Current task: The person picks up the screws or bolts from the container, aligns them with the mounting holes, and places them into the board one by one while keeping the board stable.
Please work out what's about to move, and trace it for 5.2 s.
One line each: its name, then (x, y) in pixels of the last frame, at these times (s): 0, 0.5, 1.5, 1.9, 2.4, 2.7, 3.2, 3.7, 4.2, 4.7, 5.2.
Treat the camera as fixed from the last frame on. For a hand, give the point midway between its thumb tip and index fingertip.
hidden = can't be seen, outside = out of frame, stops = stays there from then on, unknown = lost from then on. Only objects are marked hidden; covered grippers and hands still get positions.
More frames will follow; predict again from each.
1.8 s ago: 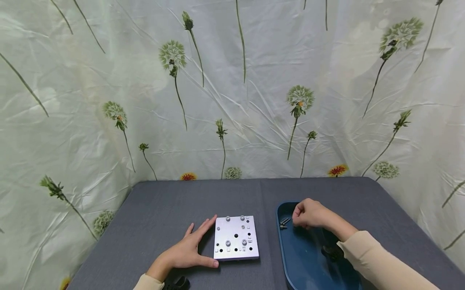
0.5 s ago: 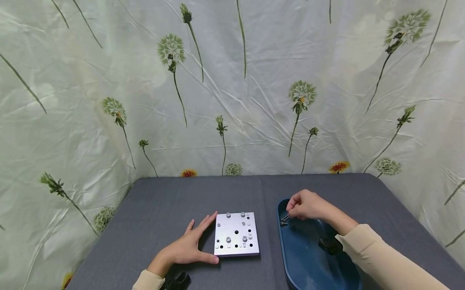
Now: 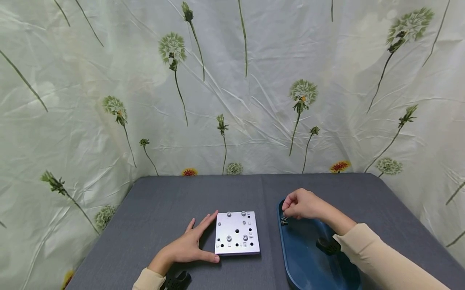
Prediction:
small silver screw: (283, 213) (277, 216) (254, 226) (241, 237) (236, 243) stops
right hand: (283, 216) (276, 219) (252, 227) (239, 239) (235, 245) (234, 246) (233, 247) (233, 247) (235, 245) (241, 240) (249, 233)

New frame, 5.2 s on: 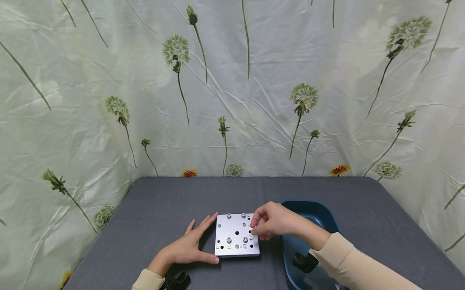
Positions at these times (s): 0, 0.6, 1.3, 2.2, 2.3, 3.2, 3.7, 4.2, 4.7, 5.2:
right hand: (250, 234) (263, 226) (274, 218) (283, 219) (284, 220) (287, 226) (288, 227) (291, 227) stops

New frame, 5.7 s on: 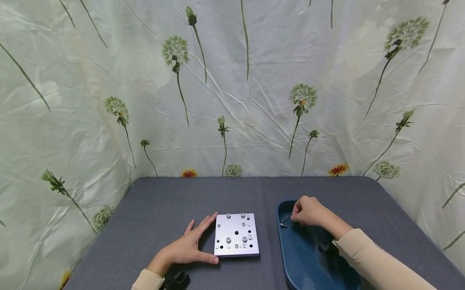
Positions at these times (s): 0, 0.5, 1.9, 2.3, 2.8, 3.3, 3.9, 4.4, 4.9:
small silver screw: (293, 222) (292, 221) (271, 215) (262, 217) (255, 224) (251, 228) stops
right hand: (294, 222) (292, 221) (268, 217) (260, 219) (253, 223) (249, 228) (245, 232) stops

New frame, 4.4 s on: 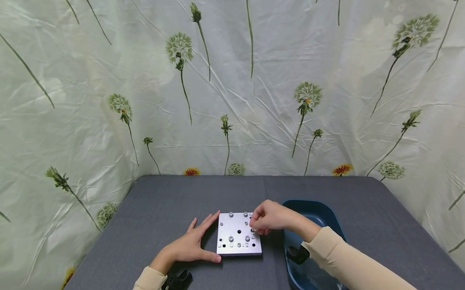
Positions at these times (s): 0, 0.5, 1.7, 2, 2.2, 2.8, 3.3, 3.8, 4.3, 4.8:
right hand: (250, 231) (248, 232) (248, 230) (251, 225) (254, 223) (270, 215) (278, 214) (284, 215) (285, 223) (286, 225)

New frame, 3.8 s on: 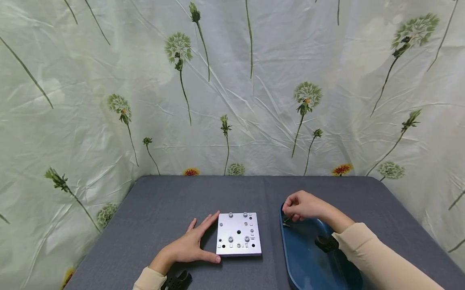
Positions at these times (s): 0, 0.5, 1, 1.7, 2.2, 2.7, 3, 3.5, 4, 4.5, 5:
thin silver screw: (287, 219) (287, 219) (288, 221) (295, 225) (295, 226) (295, 226) (295, 227) (294, 225) (292, 222) (284, 217) (277, 214)
right hand: (284, 216) (285, 224) (286, 225) (295, 227) (296, 227) (296, 228) (296, 227) (294, 224) (291, 221) (287, 217) (278, 214)

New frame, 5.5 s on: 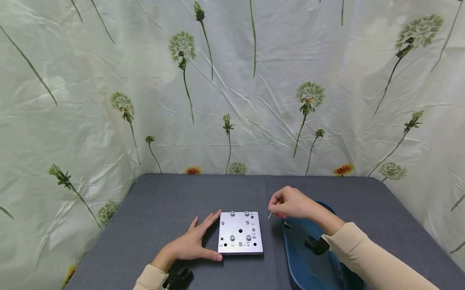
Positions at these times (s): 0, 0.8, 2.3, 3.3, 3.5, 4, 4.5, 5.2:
thin silver screw: (270, 215) (256, 217) (231, 231) (221, 237) stops
right hand: (270, 213) (254, 216) (229, 229) (218, 238) (218, 239) (219, 235) (226, 232) (243, 223)

